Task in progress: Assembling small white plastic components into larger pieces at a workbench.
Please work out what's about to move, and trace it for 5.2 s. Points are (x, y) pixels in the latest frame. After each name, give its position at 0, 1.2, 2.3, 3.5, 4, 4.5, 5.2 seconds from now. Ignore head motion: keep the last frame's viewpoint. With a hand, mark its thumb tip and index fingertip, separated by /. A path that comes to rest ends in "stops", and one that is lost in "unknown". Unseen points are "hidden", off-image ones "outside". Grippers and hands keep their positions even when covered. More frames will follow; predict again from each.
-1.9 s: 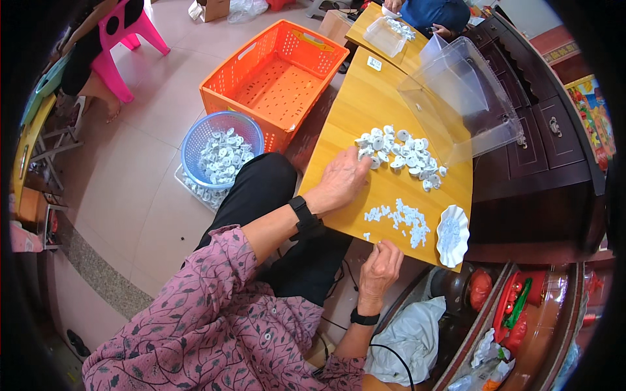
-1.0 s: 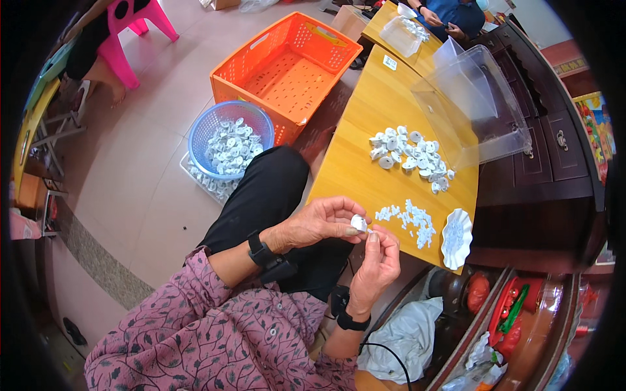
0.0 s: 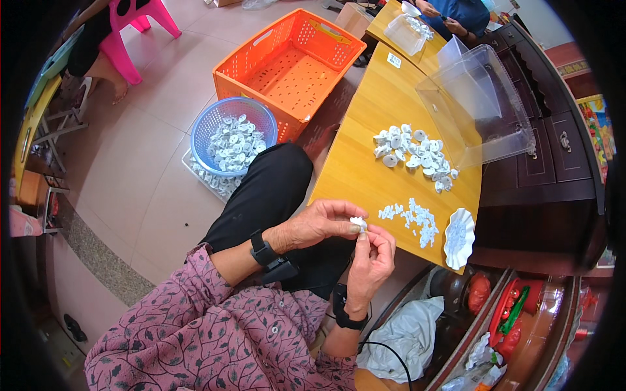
left hand: (354, 224)/(364, 216) (349, 217)/(361, 215) (349, 226)/(358, 220) (350, 228)/(357, 220) (350, 221)/(360, 218) (351, 223)/(361, 220) (235, 124)/(243, 127)
right hand: (363, 235)/(366, 236) (360, 231)/(366, 234) (355, 230)/(363, 230) (355, 230)/(362, 231) (361, 231)/(365, 230) (357, 229)/(361, 230) (384, 237)/(386, 237)

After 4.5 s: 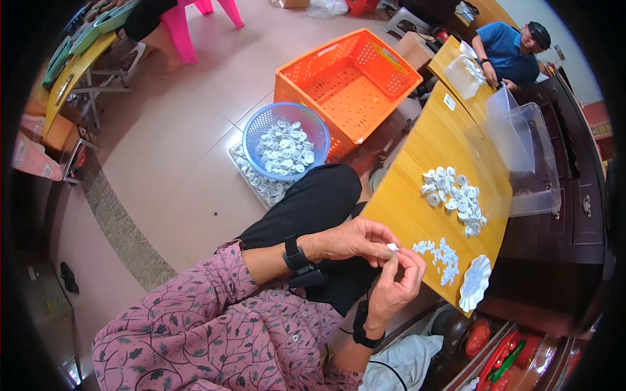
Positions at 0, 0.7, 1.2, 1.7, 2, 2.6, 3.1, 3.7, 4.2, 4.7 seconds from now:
left hand: (390, 250)/(398, 248) (297, 131)/(302, 135) (336, 158)/(338, 154) (390, 249)/(391, 240) (392, 250)/(392, 241) (392, 252)/(392, 243) (391, 253)/(392, 244) (391, 253)/(392, 243) (390, 254)/(393, 244) (391, 257)/(395, 256)
right hand: (394, 256)/(397, 258) (413, 268)/(414, 268) (410, 272)/(415, 269) (408, 270)/(411, 266) (408, 269)/(411, 267) (403, 265)/(408, 264) (402, 265)/(406, 263) (400, 264)/(406, 260) (394, 262)/(397, 261) (397, 259)/(399, 256)

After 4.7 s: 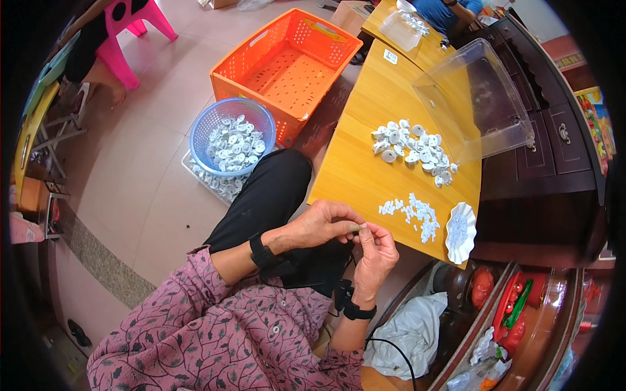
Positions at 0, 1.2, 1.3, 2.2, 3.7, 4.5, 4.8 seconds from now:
left hand: (357, 226)/(363, 224) (359, 216)/(359, 213) (355, 209)/(357, 206) (365, 219)/(368, 224) (362, 226)/(359, 232) (359, 232)/(360, 234) (359, 233)/(361, 234)
right hand: (364, 227)/(367, 223) (375, 228)/(375, 223) (377, 230)/(375, 224) (372, 227)/(377, 222) (365, 231)/(365, 228) stops

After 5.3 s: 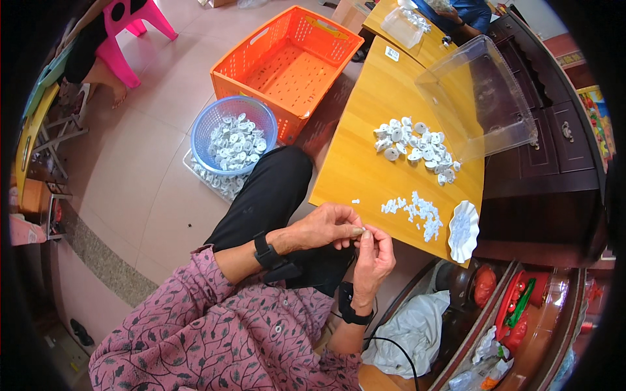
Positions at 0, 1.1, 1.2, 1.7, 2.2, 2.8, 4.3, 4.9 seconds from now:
white round plastic disc: (381, 145) (381, 145) (386, 142) hidden hidden (373, 202) (353, 225) (345, 224)
white round plastic disc: (391, 153) (391, 153) (391, 153) (382, 180) (378, 179) (373, 178) stops
left hand: (362, 230)/(361, 233) (362, 167)/(364, 158) (377, 160)/(383, 150) (376, 171)/(375, 167) (375, 190)/(379, 184) (377, 208)/(369, 201) (348, 231)/(361, 214) (342, 228)/(354, 215)
right hand: (369, 232)/(368, 228) (365, 237)/(364, 238) (364, 238)/(363, 238) (361, 241)/(362, 241) (358, 240)/(359, 240) (372, 237)/(370, 235) (360, 234)/(366, 233) (351, 234)/(356, 235)

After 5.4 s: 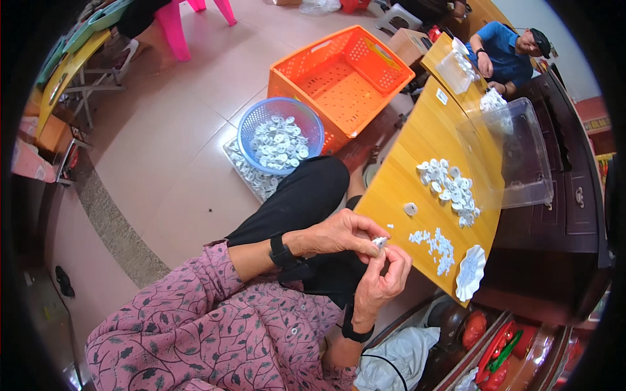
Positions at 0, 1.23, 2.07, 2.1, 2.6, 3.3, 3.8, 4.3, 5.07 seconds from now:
white round plastic disc: (410, 208) hidden (380, 233) (380, 234) (380, 243) (378, 242) (376, 241) stops
small white plastic pin: (390, 226) hidden (388, 246) (388, 246) (389, 249) hidden hidden hidden hidden
left hand: (376, 250)/(387, 240) (408, 216)/(416, 207) (378, 231)/(390, 227) (377, 230)/(389, 227) (374, 241)/(387, 234) (372, 242)/(384, 234) (370, 244)/(383, 234) (370, 234)/(383, 228) (369, 239)/(383, 230)
right hand: (381, 248)/(384, 251) (380, 242)/(387, 233) (390, 252)/(393, 245) (389, 252)/(393, 245) (386, 252)/(399, 246) (381, 252)/(392, 245) (379, 251)/(388, 242) stops

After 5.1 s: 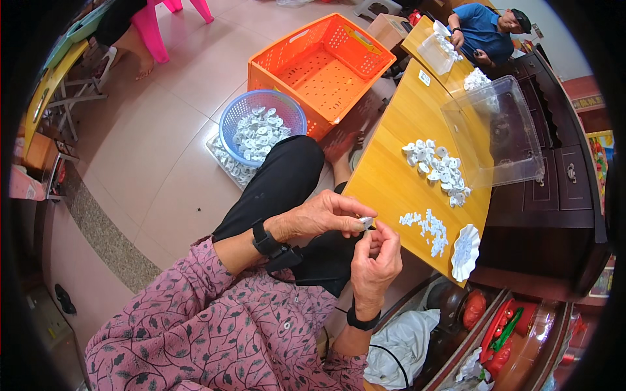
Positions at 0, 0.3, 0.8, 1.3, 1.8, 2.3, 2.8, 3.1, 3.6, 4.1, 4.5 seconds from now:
right hand: (369, 235)/(378, 225) (367, 235)/(376, 227) (373, 235)/(379, 231) (372, 234)/(378, 230) (371, 234)/(378, 231) (368, 232)/(375, 233) (369, 234)/(376, 232) (365, 232)/(373, 230) (364, 229)/(370, 231) (361, 227)/(365, 230) (364, 225)/(360, 227)

